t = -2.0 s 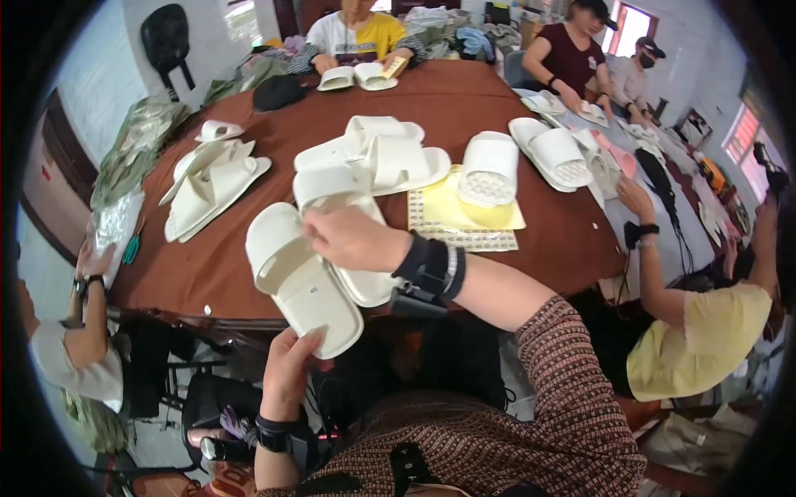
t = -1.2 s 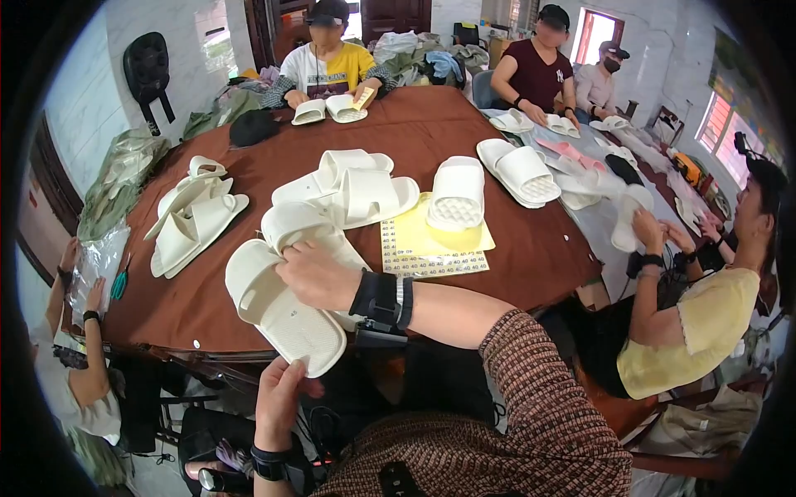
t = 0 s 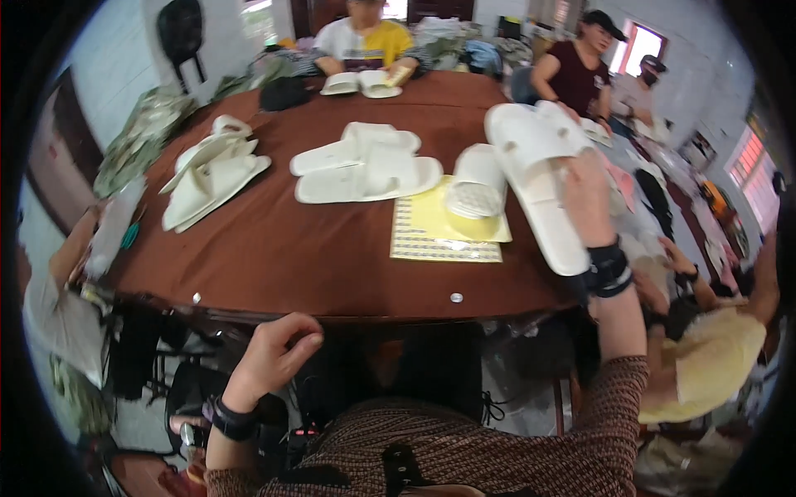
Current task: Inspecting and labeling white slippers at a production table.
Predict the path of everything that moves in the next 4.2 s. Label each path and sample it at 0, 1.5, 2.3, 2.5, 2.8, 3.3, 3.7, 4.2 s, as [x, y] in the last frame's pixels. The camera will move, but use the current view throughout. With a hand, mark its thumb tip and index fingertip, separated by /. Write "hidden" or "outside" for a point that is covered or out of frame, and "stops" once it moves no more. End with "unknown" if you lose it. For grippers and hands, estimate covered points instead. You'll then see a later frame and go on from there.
white slipper: [537, 186] [542, 188] [564, 174] [570, 180] [586, 205] stops
white slipper: [566, 134] [592, 192] [602, 188] [600, 191] hidden hidden hidden hidden
white slipper: [205, 193] [199, 189] [201, 200] [211, 212] [225, 231] [266, 234] [272, 246] [289, 262]
white slipper: [231, 176] [231, 177] [240, 187] [258, 201] [277, 223] [351, 235] [427, 214] [391, 249]
round size 40 sticker: hidden hidden hidden hidden hidden hidden [383, 261] [414, 303]
left hand: [315, 333]/[311, 327] [209, 214]/[208, 193] [214, 213]/[213, 205] [221, 227]/[223, 221] [225, 261]/[225, 252] [261, 287]/[266, 272] [237, 281]/[241, 268] [256, 282]/[262, 270]
right hand: [572, 172]/[564, 165] [548, 237]/[548, 205] [563, 207]/[562, 182] [550, 192]/[548, 171] [464, 221]/[455, 201] [421, 236]/[401, 227] [508, 174]/[490, 167] [397, 151]/[391, 156]

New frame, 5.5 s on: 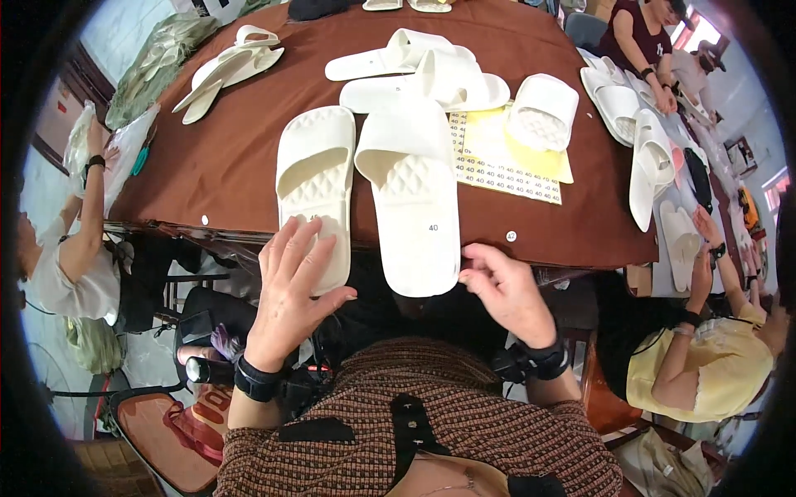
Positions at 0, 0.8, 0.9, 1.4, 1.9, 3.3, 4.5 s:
white slipper: [315, 193] [307, 186] [308, 186] [299, 176] stops
white slipper: [412, 193] [391, 170] stops
round size 40 sticker: [433, 227] [412, 193] stops
left hand: [345, 296]/[328, 237] [339, 270]/[334, 229] [342, 269]/[337, 229] [374, 250]/[381, 207] stops
right hand: [463, 273]/[464, 253] [440, 234]/[441, 211] [442, 232]/[441, 212] [430, 199]/[416, 181] [425, 200]/[402, 181] stops

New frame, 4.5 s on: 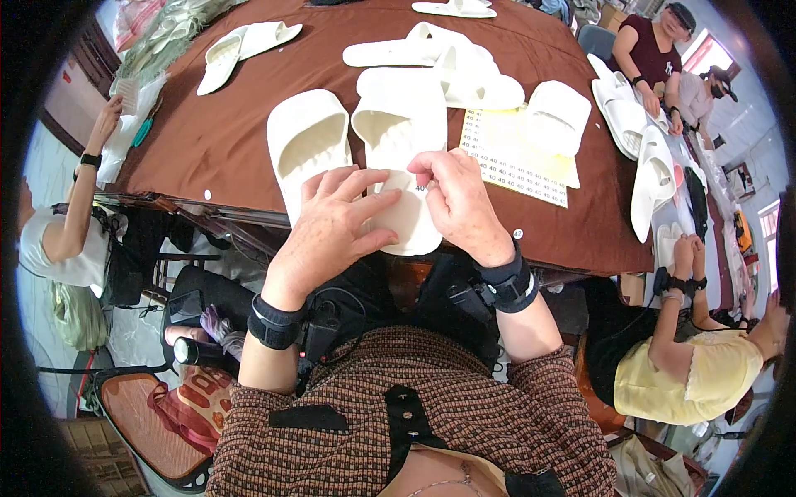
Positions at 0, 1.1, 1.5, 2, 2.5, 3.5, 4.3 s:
right hand: [437, 187]/[416, 169] [420, 184]/[417, 169] [419, 183]/[415, 173] [417, 183]/[409, 172] [414, 184]/[404, 169] [420, 189]/[406, 171] [420, 186]/[411, 173]

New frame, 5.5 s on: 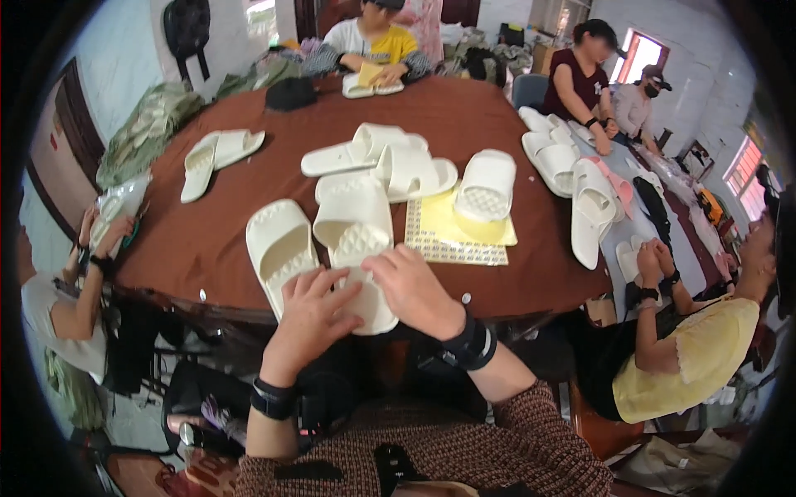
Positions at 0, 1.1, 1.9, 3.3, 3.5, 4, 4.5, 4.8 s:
round size 40 sticker: hidden hidden [379, 265] [355, 265] [354, 266] [353, 266] hidden hidden
right hand: [380, 278]/[368, 268] [385, 271]/[371, 261] [392, 270]/[378, 259] [360, 261]/[353, 255] [362, 260]/[354, 256] [366, 260]/[355, 257] [376, 277]/[358, 269] [378, 291]/[360, 275]

